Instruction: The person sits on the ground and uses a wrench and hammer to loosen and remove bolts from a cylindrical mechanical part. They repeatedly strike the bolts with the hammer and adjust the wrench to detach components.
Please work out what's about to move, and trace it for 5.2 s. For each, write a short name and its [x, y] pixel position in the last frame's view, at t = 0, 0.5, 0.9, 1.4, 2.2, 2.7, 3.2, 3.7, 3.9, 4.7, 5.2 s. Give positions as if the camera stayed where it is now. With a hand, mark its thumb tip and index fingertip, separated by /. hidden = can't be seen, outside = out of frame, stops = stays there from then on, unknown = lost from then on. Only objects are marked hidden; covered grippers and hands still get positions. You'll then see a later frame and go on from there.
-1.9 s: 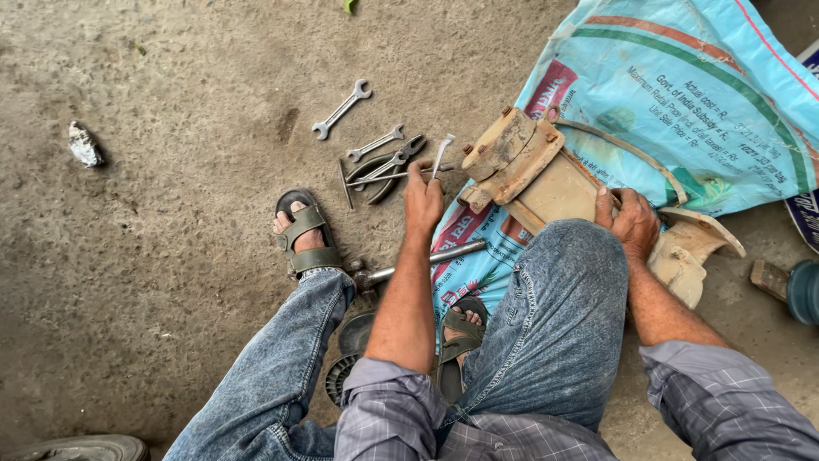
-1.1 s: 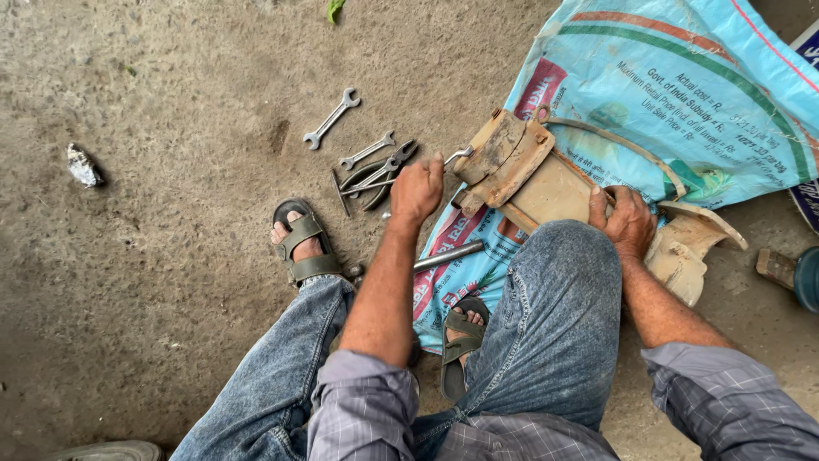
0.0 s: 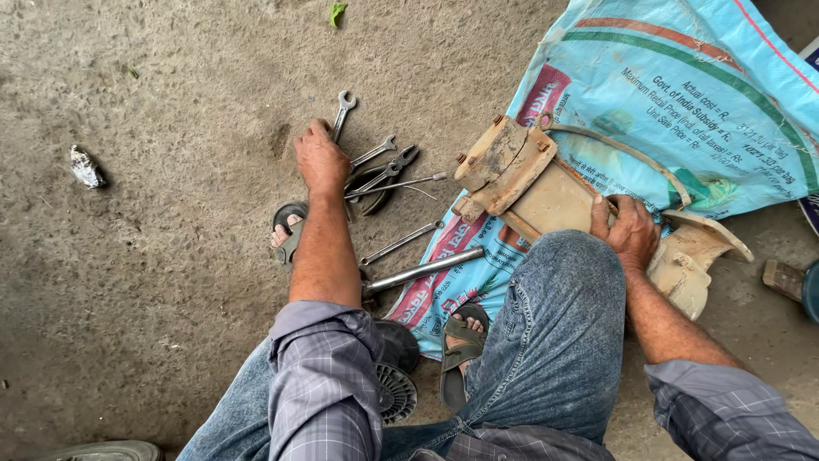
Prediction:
large open-ended wrench: [339, 122] [352, 138] [360, 143] [434, 162] [447, 178] [447, 181] [462, 168] hidden hidden hidden hidden
beige cylindrical pump body: [578, 207] [575, 206] [575, 209] [573, 207] [571, 205] [569, 206] [567, 208] [563, 206] [564, 206] [554, 195] [550, 199]
left hand: [327, 148]/[325, 129] [348, 160]/[340, 142] [355, 159]/[343, 148] [424, 163]/[440, 161] [447, 182]/[449, 170] [446, 189]/[445, 176] [438, 180]/[441, 172] [475, 148]/[469, 144] [479, 149]/[476, 152] [553, 108]/[524, 109] [597, 123]/[560, 126]
right hand: [599, 199]/[610, 203] [596, 196]/[608, 200] [594, 197]/[606, 199] [591, 196]/[605, 202] [592, 197]/[607, 199] [590, 198]/[603, 203] [588, 197]/[602, 202] [587, 196]/[601, 201] [585, 197]/[600, 201] [567, 207]/[597, 195] [564, 212]/[594, 205]

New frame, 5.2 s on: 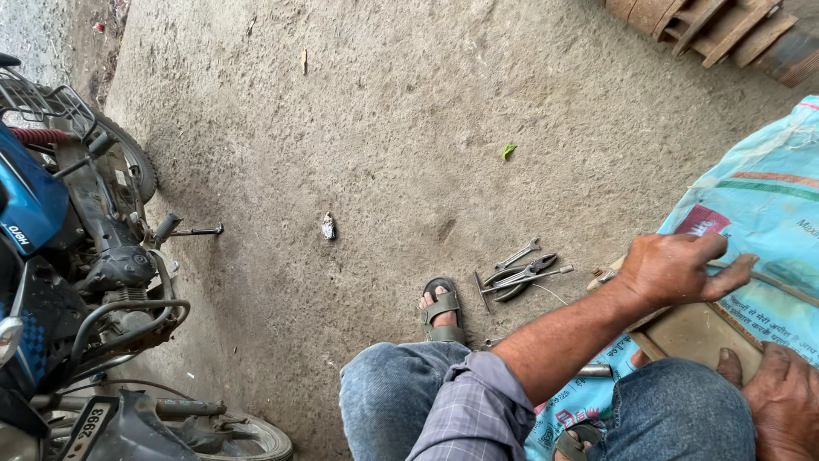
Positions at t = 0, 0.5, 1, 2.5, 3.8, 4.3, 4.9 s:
left hand: [749, 268]/[705, 263] [751, 257]/[713, 251] [748, 241]/[719, 235] [755, 226]/[714, 234] [708, 245]/[687, 239] [683, 236]/[660, 225] [684, 242]/[660, 238]
right hand: [728, 359]/[776, 362] [731, 360]/[773, 364] [729, 359]/[779, 362] [719, 352]/[771, 358] [714, 339]/[772, 340] [717, 342]/[769, 339] [721, 342]/[773, 335]

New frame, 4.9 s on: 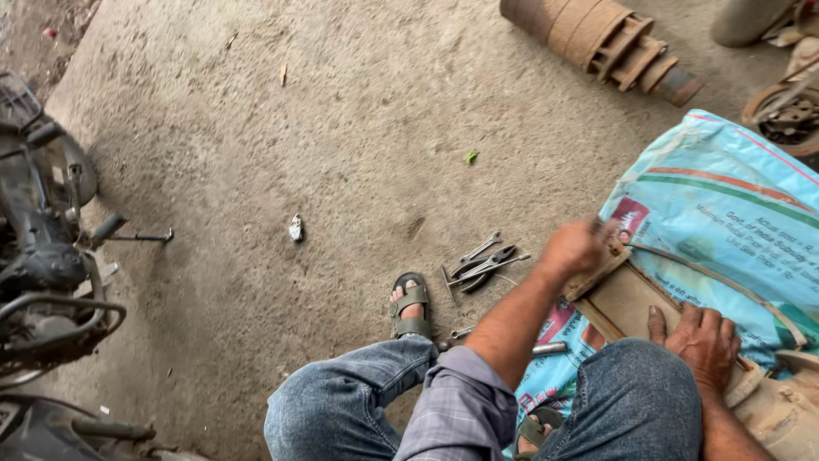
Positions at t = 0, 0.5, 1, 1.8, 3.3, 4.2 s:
left hand: [618, 221]/[599, 224] [592, 199]/[583, 211] [623, 227]/[605, 235] [462, 186]/[473, 207] [518, 276]/[523, 276] [532, 266]/[536, 283]

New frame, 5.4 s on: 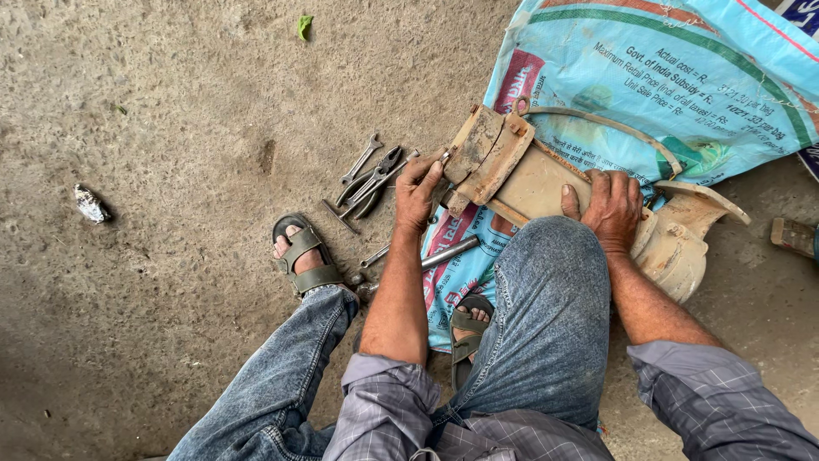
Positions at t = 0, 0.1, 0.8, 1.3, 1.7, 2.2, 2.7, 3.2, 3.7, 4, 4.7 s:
large open-ended wrench: [436, 168] [435, 167] [436, 162] hidden hidden hidden hidden hidden [444, 153] stops
beige cylindrical pump body: [557, 190] [557, 189] [549, 185] [549, 188] [547, 188] [556, 191] [582, 196] [585, 200] [589, 201] [586, 205] [578, 202]
left hand: [441, 168]/[442, 153] [440, 172]/[440, 155] [422, 191]/[431, 166] [439, 144]/[443, 144] [459, 149]/[457, 136] [490, 99]/[486, 124] [524, 129]/[509, 134] [541, 57]/[522, 67] [465, 71]/[455, 68] [425, 104]/[424, 121] [430, 158]/[435, 171]
right hand: [566, 188]/[592, 174] [566, 189]/[592, 174] [560, 186]/[588, 172] [553, 188]/[580, 172] [553, 189]/[580, 174] [560, 184]/[587, 171] [482, 81]/[504, 89] [491, 67]/[506, 63] [502, 92]/[510, 83] [506, 96]/[511, 88] [501, 103]/[512, 89]

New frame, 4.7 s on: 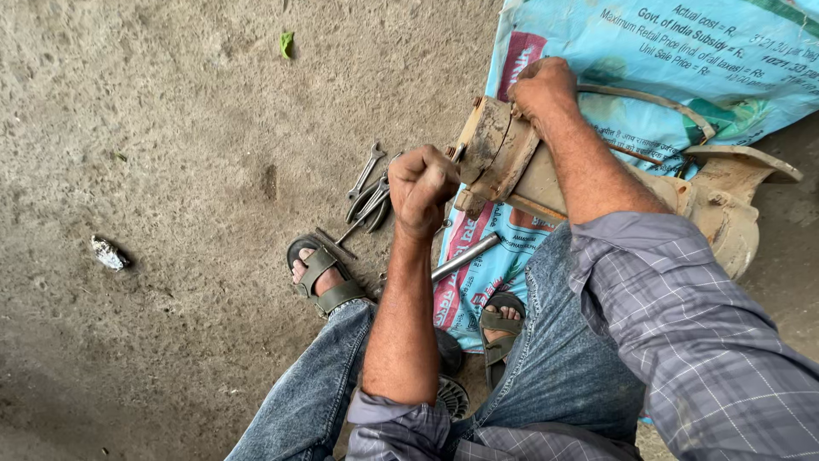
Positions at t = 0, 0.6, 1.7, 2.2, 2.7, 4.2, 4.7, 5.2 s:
large open-ended wrench: [454, 156] hidden [450, 150] [435, 149] [446, 170] hidden hidden hidden
beige cylindrical pump body: [601, 186] [609, 186] [609, 185] [599, 196] [597, 233] [580, 253] [585, 247] [589, 250]
left hand: [435, 167]/[443, 179] [532, 66]/[511, 93] [403, 142]/[420, 140] [391, 85]/[413, 102] [386, 85]/[415, 107] [421, 85]/[442, 119] [451, 79]/[462, 108] [432, 94]/[435, 131]
right hand: [504, 92]/[514, 74] [510, 84]/[516, 71] [503, 86]/[515, 70] [502, 79]/[513, 65] [503, 111]/[522, 81] [457, 168]/[476, 138] [465, 166]/[477, 140] [467, 165]/[480, 145]

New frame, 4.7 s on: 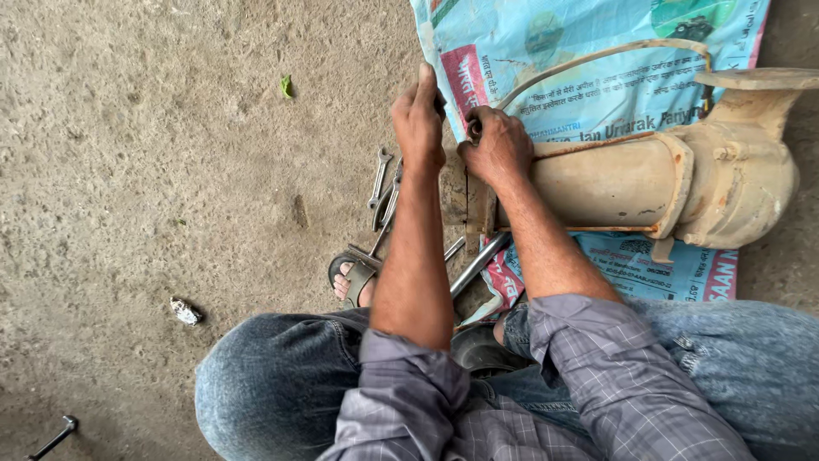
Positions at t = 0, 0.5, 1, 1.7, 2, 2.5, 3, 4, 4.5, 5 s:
large open-ended wrench: hidden hidden hidden hidden [430, 162] [417, 159] [435, 151] [441, 160] [443, 164] [421, 193]
left hand: [425, 64]/[444, 88] [414, 86]/[427, 118] [401, 69]/[414, 104] [406, 77]/[415, 109] [412, 133]/[409, 134] [411, 162]/[406, 160] [429, 153]/[424, 151] [446, 80]/[441, 95] [431, 96]/[438, 120] [363, 144]/[385, 151]
right hand: [464, 142]/[469, 115] [467, 142]/[475, 120] [465, 141]/[474, 115] [467, 140]/[477, 113] [465, 136]/[472, 111] [461, 133]/[468, 106] [462, 132]/[468, 104] [465, 162]/[476, 137] [471, 160]/[479, 136] [463, 149]/[470, 125]

